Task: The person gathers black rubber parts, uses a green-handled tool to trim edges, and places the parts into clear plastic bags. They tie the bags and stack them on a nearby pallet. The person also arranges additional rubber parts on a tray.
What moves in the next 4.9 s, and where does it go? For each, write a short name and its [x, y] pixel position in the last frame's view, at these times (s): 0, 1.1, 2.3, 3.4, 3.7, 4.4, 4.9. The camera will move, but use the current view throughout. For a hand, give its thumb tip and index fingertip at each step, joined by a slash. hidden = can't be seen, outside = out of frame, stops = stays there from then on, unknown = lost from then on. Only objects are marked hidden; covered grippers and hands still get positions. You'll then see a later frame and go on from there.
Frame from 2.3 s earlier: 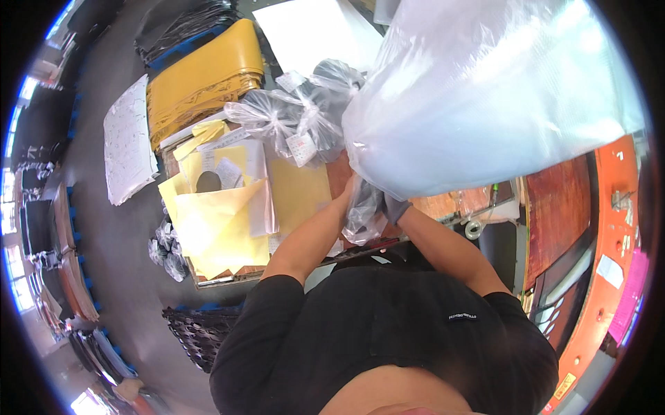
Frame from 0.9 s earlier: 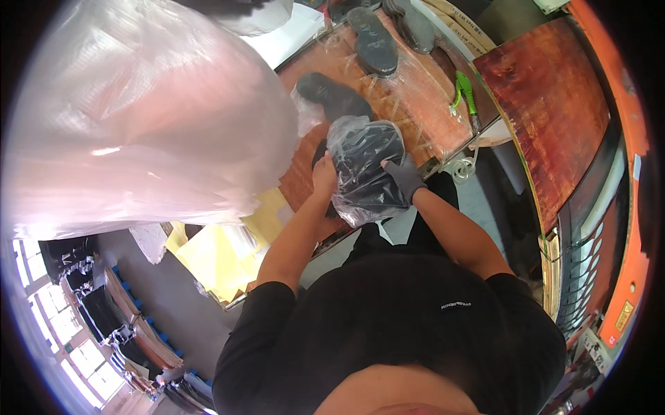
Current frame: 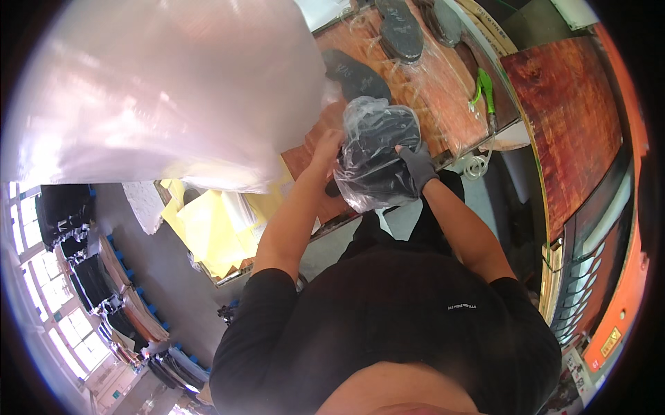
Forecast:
clear plastic bag for soles: [376, 154] [339, 176] [326, 184] [332, 191] [326, 191] [357, 188] [342, 209]
stack of black rubber soles: [338, 171] [317, 175] [296, 186] [321, 200] [325, 201] [356, 194] [346, 205]
left hand: [339, 131]/[344, 136] [340, 162]/[319, 141] [271, 177]/[276, 173] [303, 243]/[296, 242] [327, 246]/[317, 244] [351, 180]/[362, 178] [352, 181]/[361, 175]
right hand: [398, 148]/[410, 142] [345, 174]/[341, 171] [332, 175]/[332, 171] [343, 189]/[342, 168] [325, 235]/[310, 207] [329, 232]/[322, 220] [297, 244]/[303, 246]

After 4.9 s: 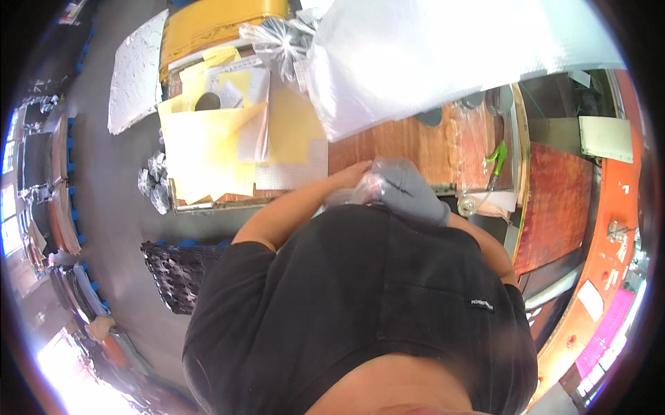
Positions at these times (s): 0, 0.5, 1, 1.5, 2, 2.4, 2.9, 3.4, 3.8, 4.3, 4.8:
clear plastic bag for soles: [376, 184] [375, 183] [382, 184] [360, 193] [363, 201] [365, 186] [368, 188] [374, 181] [364, 184] [361, 190] [356, 185]
stack of black rubber soles: [393, 180] [389, 183] [385, 188] [378, 189] [372, 190] [367, 191] [370, 191] [375, 185] [367, 188] [363, 192] [358, 188]
left hand: [375, 168]/[379, 168] [386, 166]/[387, 158] [375, 182]/[374, 184] [378, 185]/[381, 170] [385, 173]/[388, 157] [377, 155]/[378, 175] [372, 173]/[373, 167] [374, 164]/[381, 156] [337, 183]/[333, 181] [368, 176]/[358, 173] [330, 203]/[328, 179]
right hand: [375, 185]/[368, 191] [387, 194]/[381, 187] [401, 174]/[394, 157] [344, 200]/[329, 191] [352, 183]/[336, 168] [398, 167]/[396, 160] [395, 163]/[393, 154] [387, 137]/[379, 142] [401, 144]/[400, 152] [364, 180]/[366, 173] [364, 176]/[365, 171]

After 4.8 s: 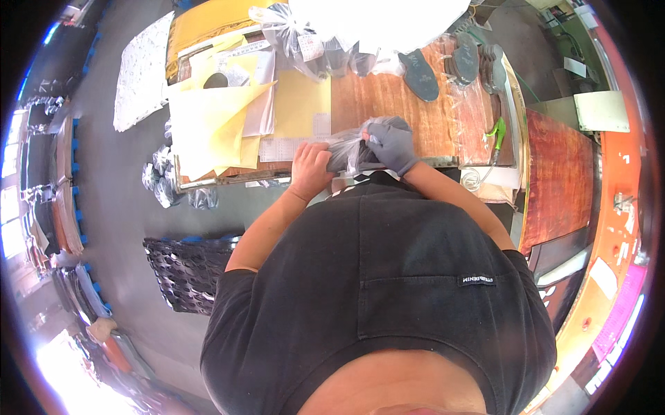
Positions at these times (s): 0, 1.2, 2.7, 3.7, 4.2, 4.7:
clear plastic bag for soles: [359, 149] [360, 150] [422, 119] [429, 123] [438, 125] [393, 135]
stack of black rubber soles: [361, 153] [360, 153] [422, 119] [429, 123] [438, 125] [392, 136]
labeled clear bag of black parts: [335, 57] hidden [333, 50] [338, 48] [370, 88] [363, 132]
left hand: [334, 171]/[331, 144] [365, 119]/[364, 118] [345, 24]/[348, 7] [351, 19]/[352, 11] [355, 55]/[357, 60] [371, 91]/[379, 85]
right hand: [365, 137]/[367, 134] [368, 132]/[370, 137] [403, 91]/[388, 102] [410, 95]/[393, 104] [426, 101]/[418, 115] [389, 100]/[383, 107]

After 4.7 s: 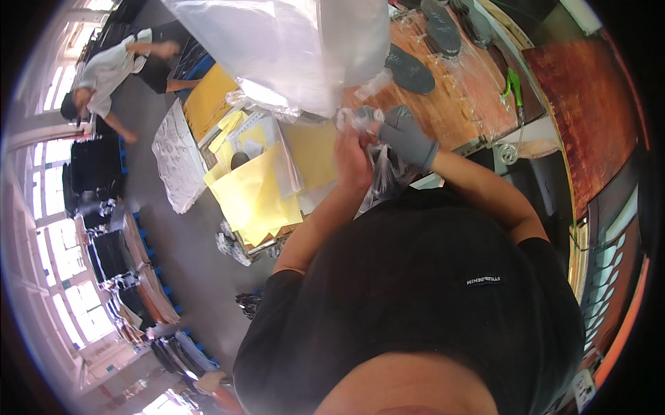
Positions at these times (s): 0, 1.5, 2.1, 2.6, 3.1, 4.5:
clear plastic bag for soles: [392, 161] [391, 164] [396, 166] [384, 171] [380, 167] [380, 162]
labeled clear bag of black parts: [364, 171] [364, 179] [366, 173] [361, 176] [345, 167] [348, 165]
left hand: [355, 128]/[360, 117] [357, 128]/[369, 128] [387, 153]/[367, 128] [378, 152]/[374, 144] [362, 138]/[362, 139] [361, 137]/[359, 132]
right hand: [372, 131]/[373, 138] [378, 149]/[384, 144] [377, 142]/[385, 141] [365, 149]/[378, 148] [352, 146]/[358, 141] [377, 139]/[366, 125]

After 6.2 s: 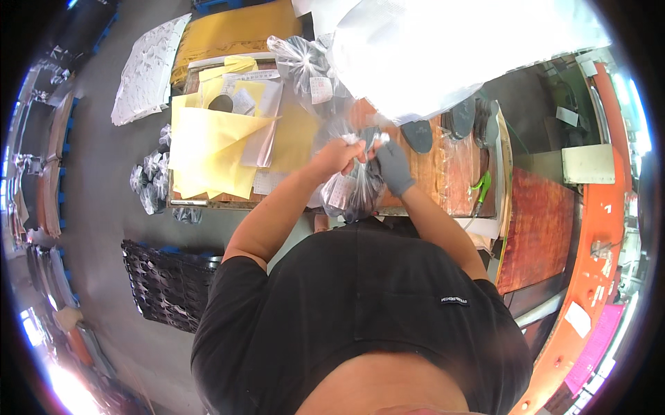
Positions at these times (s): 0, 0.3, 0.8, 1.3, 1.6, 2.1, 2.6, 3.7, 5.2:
stack of black rubber soles: [366, 187] [363, 184] [365, 178] [366, 184] [363, 183] [363, 185] [371, 174] [371, 175] [368, 181]
left hand: [362, 145]/[364, 160] [364, 160]/[365, 151] [364, 151]/[364, 152] [362, 163]/[362, 160] [358, 159]/[359, 154] [358, 151]/[364, 147] [366, 152]/[370, 148] [366, 157]/[368, 149] [350, 170]/[348, 155]
right hand: [373, 150]/[371, 151] [366, 157]/[360, 145] [377, 156]/[376, 151] [377, 165]/[373, 152] [364, 162]/[362, 150] [371, 157]/[366, 146] [377, 146]/[370, 145] [378, 150]/[374, 149] [376, 153]/[377, 140]

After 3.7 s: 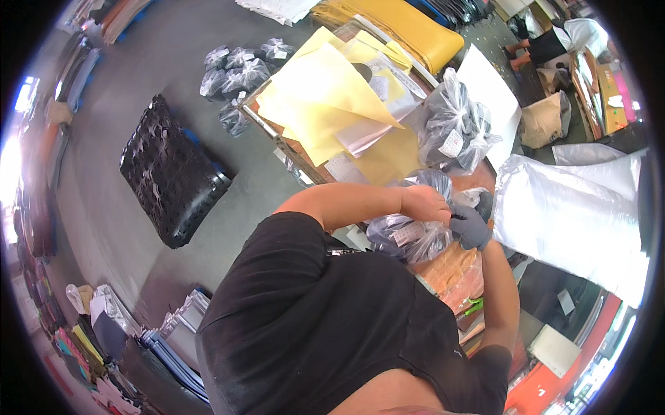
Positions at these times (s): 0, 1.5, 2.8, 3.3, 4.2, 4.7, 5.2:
clear plastic bag for soles: [429, 237] [424, 240] [279, 214] [203, 171] [251, 144] [258, 142] [244, 98]
stack of black rubber soles: [429, 237] [424, 240] [282, 216] [204, 171] [252, 142] [259, 141] [244, 98]
labeled clear bag of black parts: [405, 218] [411, 215] [253, 238] [204, 197] [244, 151] [250, 148] [238, 98]
left hand: [438, 222]/[444, 217] [421, 222]/[428, 209] [254, 220]/[257, 215] [188, 180]/[187, 180] [249, 148]/[247, 148] [262, 148]/[261, 146] [258, 75]/[261, 74]
right hand: [449, 224]/[445, 219] [445, 225]/[453, 215] [378, 243]/[380, 241] [301, 144]/[306, 144] [269, 151]/[277, 152] [260, 149]/[267, 146] [253, 141]/[263, 146]

